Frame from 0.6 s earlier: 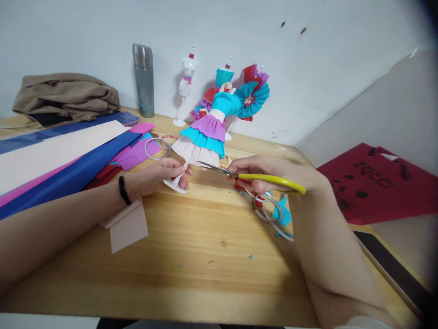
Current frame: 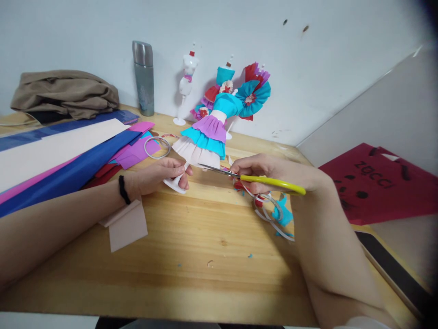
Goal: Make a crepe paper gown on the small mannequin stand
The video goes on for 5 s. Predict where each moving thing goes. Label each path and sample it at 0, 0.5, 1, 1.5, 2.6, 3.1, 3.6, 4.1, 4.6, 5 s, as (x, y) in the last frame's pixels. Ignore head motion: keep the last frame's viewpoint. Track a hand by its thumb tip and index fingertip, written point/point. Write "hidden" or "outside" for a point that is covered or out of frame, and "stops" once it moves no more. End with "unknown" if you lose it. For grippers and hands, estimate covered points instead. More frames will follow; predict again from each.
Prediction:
right hand: (239, 191)/(235, 184) (240, 194)/(234, 184) (239, 194)/(234, 184) (238, 192)/(239, 185) (241, 194)/(232, 186) (241, 195)/(234, 186) (237, 194)/(237, 185) (238, 192)/(237, 186) (239, 196)/(239, 186) (249, 200)/(241, 190)

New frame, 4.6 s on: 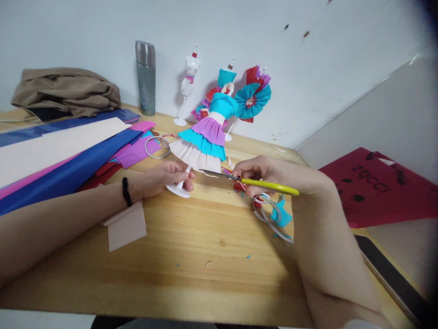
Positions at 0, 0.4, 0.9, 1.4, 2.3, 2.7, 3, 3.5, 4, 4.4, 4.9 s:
scissors with yellow and red handles: (245, 181) (249, 183) (242, 182) (234, 182) (232, 183) (233, 183) stops
right hand: (239, 197)/(238, 186) (249, 200)/(241, 191) (242, 195)/(234, 190) (234, 195)/(231, 192) (232, 199)/(234, 190) (231, 199)/(232, 190) (232, 201)/(232, 190) (232, 201)/(230, 191) (231, 200)/(235, 190) stops

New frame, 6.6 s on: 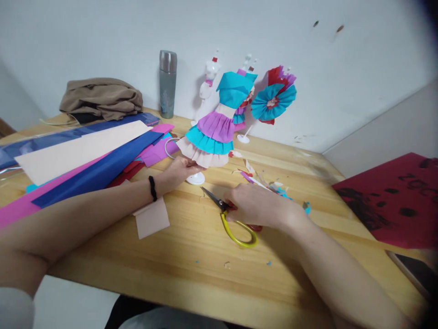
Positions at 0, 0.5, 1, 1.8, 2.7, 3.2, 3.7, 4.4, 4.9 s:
small mannequin in tiered crepe paper dress: (218, 125) (217, 127) (217, 127) (216, 126) (219, 128) (214, 126) (215, 122) (221, 129) (228, 127)
left hand: (210, 170)/(210, 165) (211, 171)/(208, 166) (209, 169)/(209, 163) (211, 168)/(212, 157) (214, 170)/(213, 159) (210, 170)/(206, 164) (209, 170)/(207, 170) (214, 169)/(216, 156) unknown
right hand: (235, 214)/(237, 216) (212, 191)/(210, 194) (250, 170)/(247, 178) (212, 169)/(214, 167) (224, 164)/(226, 164) (206, 177)/(208, 170) (203, 174)/(205, 170) (204, 171)/(212, 168) (206, 169)/(213, 168)

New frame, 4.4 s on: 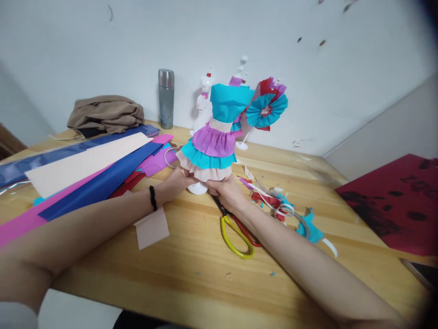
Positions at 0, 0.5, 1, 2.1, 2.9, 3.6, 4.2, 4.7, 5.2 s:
small mannequin in tiered crepe paper dress: (216, 139) (222, 138) (227, 146) hidden (223, 139) stops

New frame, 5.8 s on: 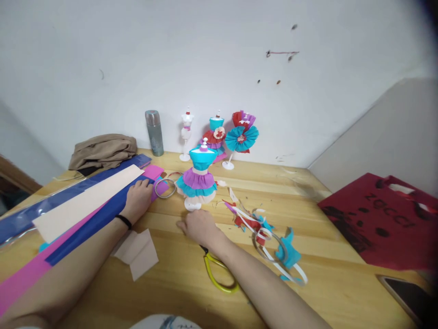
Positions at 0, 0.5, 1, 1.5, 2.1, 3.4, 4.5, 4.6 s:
stack of colored crepe paper sheets: (97, 207) (97, 207) (92, 215) (95, 209) (100, 208) (93, 210) (90, 205) (91, 205)
left hand: (150, 190)/(152, 190) (153, 192)/(155, 193) (131, 184)/(130, 182) (126, 174)/(125, 175) (142, 181)/(142, 184) (138, 183)/(139, 168) (129, 182)/(131, 162) (129, 182)/(133, 162)

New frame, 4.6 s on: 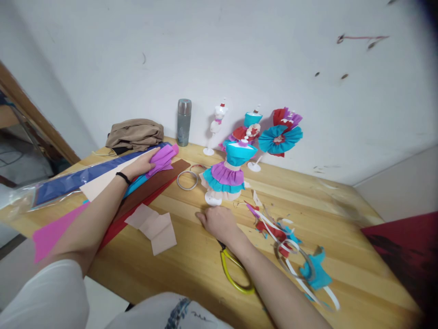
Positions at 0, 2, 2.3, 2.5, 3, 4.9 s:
brown crepe paper strip: (151, 186) (162, 182) (166, 180) (170, 178) (179, 174) (168, 224)
left hand: (155, 165)/(159, 147) (167, 168)/(168, 169) unknown

